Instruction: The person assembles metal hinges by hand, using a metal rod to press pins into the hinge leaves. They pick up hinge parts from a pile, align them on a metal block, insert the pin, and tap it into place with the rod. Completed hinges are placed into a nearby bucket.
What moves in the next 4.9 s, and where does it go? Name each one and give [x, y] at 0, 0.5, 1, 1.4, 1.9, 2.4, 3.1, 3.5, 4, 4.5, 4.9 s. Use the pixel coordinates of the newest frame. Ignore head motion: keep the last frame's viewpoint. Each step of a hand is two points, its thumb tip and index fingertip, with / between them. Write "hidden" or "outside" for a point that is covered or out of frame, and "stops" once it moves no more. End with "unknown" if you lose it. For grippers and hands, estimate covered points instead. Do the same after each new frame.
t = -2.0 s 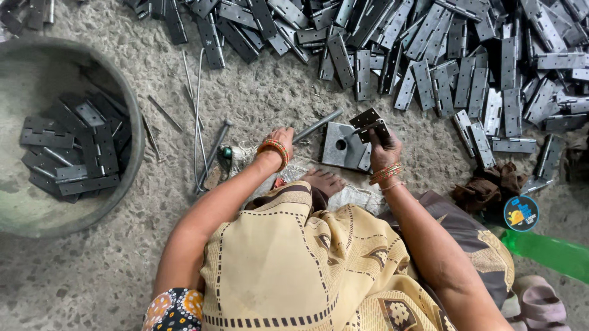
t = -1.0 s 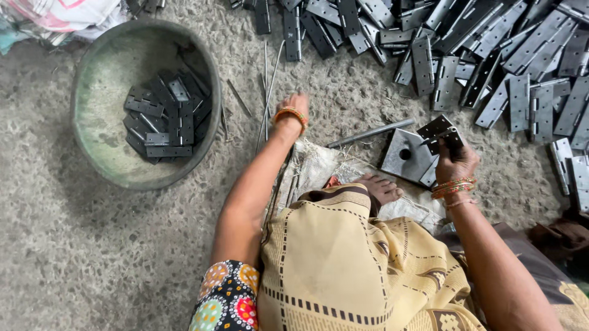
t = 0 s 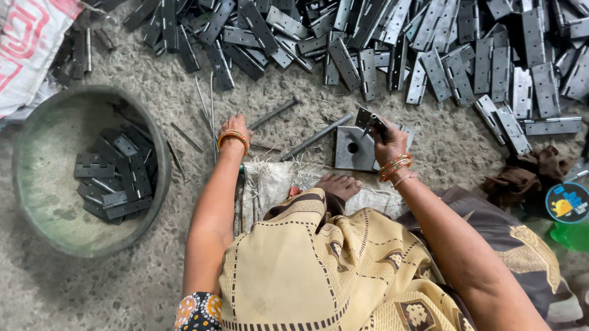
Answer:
long steel bolt with head: [262, 119] [278, 120] [152, 97] [358, 93] [369, 126] [330, 107] [290, 105] [277, 121] stops
dark steel hinge: [371, 122] [369, 126] [367, 125] [367, 124] [373, 131] [370, 127] [416, 137] [386, 154] [367, 152] [374, 154] [394, 144]
steel hinge: [401, 140] [401, 140] [401, 140] [401, 140] [401, 140] [401, 140] [401, 140] [401, 140] [401, 140] [401, 140] [388, 146]
left hand: [249, 133]/[241, 122] [273, 128]/[264, 123] [273, 122]/[279, 96] [334, 114]/[337, 107] [352, 137]/[347, 130] [329, 131]/[334, 114] [276, 118]/[270, 117] [335, 144]/[333, 141] [349, 163]/[347, 155] [358, 166]/[361, 154] [375, 163]/[375, 145]
right hand: [373, 128]/[373, 117] [371, 130]/[371, 116] [369, 131]/[369, 116] [370, 130]/[371, 114] [370, 129]/[371, 116] [370, 132]/[371, 118] [421, 136]/[420, 132] [394, 151]/[392, 145] [379, 145]/[392, 136] [371, 149]/[391, 142] [394, 143]/[408, 139]

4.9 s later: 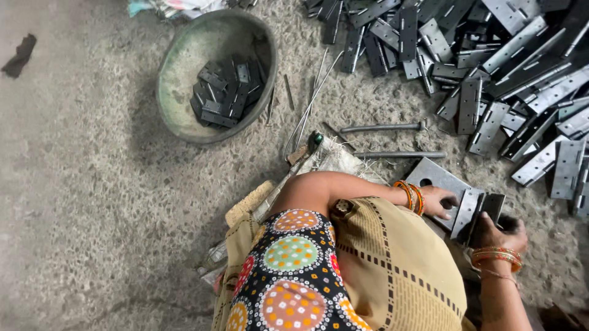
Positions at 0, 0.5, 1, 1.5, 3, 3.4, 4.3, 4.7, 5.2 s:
plain thick steel rod: [399, 154] [399, 154] [399, 154] [399, 154] [481, 223] [550, 278] [576, 306] stops
steel block with hole: [443, 192] [443, 192] [443, 192] [460, 201] [511, 209] [496, 213] [464, 199] [465, 195] [481, 185]
dark steel hinge: [479, 217] [478, 222] [422, 196] [284, 53] hidden hidden hidden hidden hidden
steel hinge: [475, 215] [461, 222] [423, 189] [311, 56] hidden hidden hidden hidden hidden
left hand: [448, 223]/[456, 208] [453, 227]/[451, 208] [415, 201]/[416, 195] [313, 80]/[313, 87] [466, 222]/[493, 214] [453, 200]/[470, 189] [425, 189]/[434, 178] [456, 159]/[461, 142] [480, 145]/[484, 108]
right hand: [480, 216]/[496, 221] [487, 221]/[494, 221] [446, 215]/[443, 205] [460, 217]/[455, 206] [468, 236]/[474, 215] [535, 286]/[538, 282] [484, 218]/[484, 211] [496, 212]/[494, 204] [483, 200]/[480, 194]

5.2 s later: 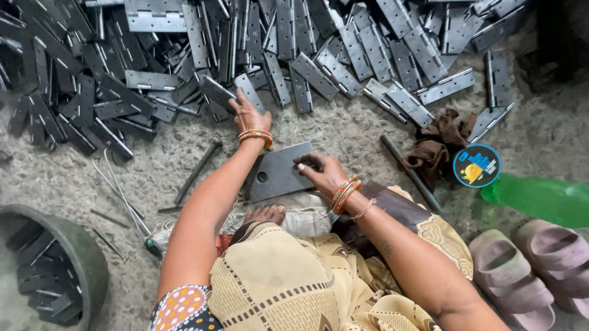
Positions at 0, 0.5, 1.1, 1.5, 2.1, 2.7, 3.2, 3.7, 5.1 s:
steel hinge: [248, 94] [251, 117] [208, 121] [245, 141] [287, 170] [287, 179] [296, 179] [305, 174] [305, 175]
left hand: [268, 113]/[236, 89] [244, 128]/[240, 120] [229, 146]/[216, 135] [247, 161]/[237, 150] [276, 191]/[270, 185] [278, 179]/[284, 183] [292, 186]/[295, 192] [291, 193]/[290, 197] [262, 101]/[258, 99]
right hand: [301, 168]/[298, 162] [302, 166]/[300, 160] [300, 173]/[297, 167] [298, 178]/[295, 172] [291, 171]/[290, 168] [293, 171]/[293, 166] [300, 168]/[299, 162] [301, 171]/[306, 157] [307, 154]/[305, 144]

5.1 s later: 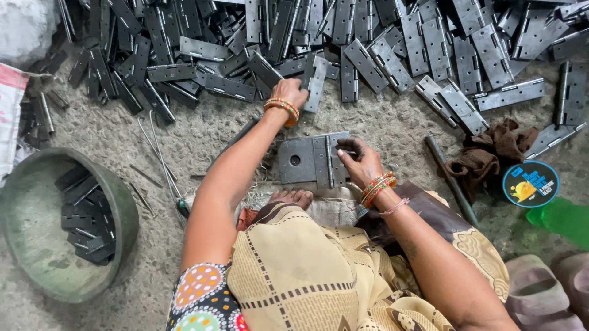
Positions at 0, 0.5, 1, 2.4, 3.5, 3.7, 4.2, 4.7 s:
long steel bolt with head: [236, 141] [236, 141] [236, 141] [251, 147] [254, 137] [255, 138] outside [270, 139]
steel hinge: [314, 83] [329, 133] [339, 158] [307, 162] [302, 152] [301, 154] [305, 149] [308, 147]
left hand: [303, 91]/[300, 88] [329, 143]/[323, 142] [280, 162]/[275, 158] [256, 157]/[256, 151] [239, 159]/[235, 151] [248, 153]/[242, 155] [108, 241]/[108, 208] [252, 166]/[260, 160]
right hand: [339, 153]/[340, 143] [353, 133]/[342, 136] [350, 143]/[346, 143] [331, 153]/[334, 145] [316, 148]/[313, 143] [310, 151]/[303, 139] stops

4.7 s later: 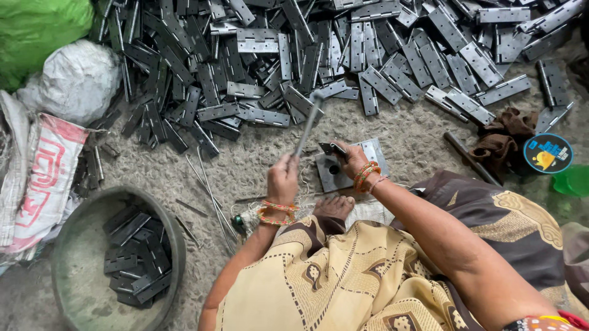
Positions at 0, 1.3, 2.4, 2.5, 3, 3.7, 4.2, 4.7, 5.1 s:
long steel bolt with head: [305, 134] [319, 154] [286, 163] stops
steel hinge: [371, 156] [371, 156] [371, 156] [371, 156] [367, 163] [368, 162] [301, 178] [117, 211] hidden
steel hinge: [333, 150] [344, 152] [358, 166] [351, 162] [144, 213] [113, 268] stops
left hand: [293, 156]/[298, 152] [304, 171]/[307, 173] [325, 182]/[329, 181] [316, 178]/[320, 178] [162, 205]/[167, 201] [300, 167]/[301, 169] [293, 175]/[295, 167] [337, 213]/[336, 182] [280, 136]/[278, 133]
right hand: [336, 154]/[329, 142] [338, 157]/[336, 147] [345, 165]/[346, 171] [349, 163]/[348, 171] [359, 175]/[384, 151] [366, 164]/[381, 163] [321, 174]/[315, 173] [395, 129]/[388, 126] [391, 131]/[384, 128]

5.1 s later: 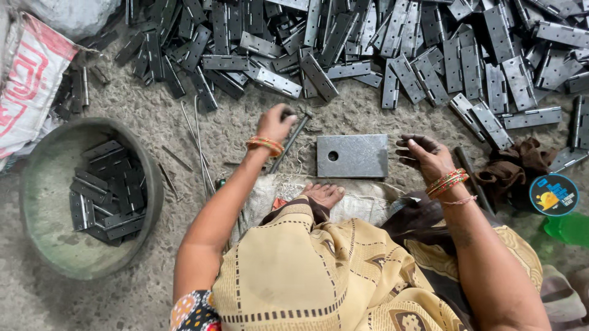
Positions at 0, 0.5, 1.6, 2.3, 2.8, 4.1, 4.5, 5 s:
dark steel hinge: [318, 76] [314, 72] [296, 111] [298, 94] [352, 144] [332, 113] [357, 141] [372, 143]
left hand: [293, 117]/[292, 113] [331, 96]/[335, 89] [287, 119]/[283, 110] [309, 109]/[303, 101] [345, 161]/[338, 156] [326, 136]/[322, 125] [346, 160]/[344, 151] [365, 164]/[364, 151]
right hand: [412, 143]/[405, 138] [397, 139]/[390, 136] [380, 145]/[375, 141] [377, 146]/[372, 142] [361, 153]/[358, 152] [374, 141]/[365, 142] [363, 146]/[359, 148] [380, 142]/[365, 138]

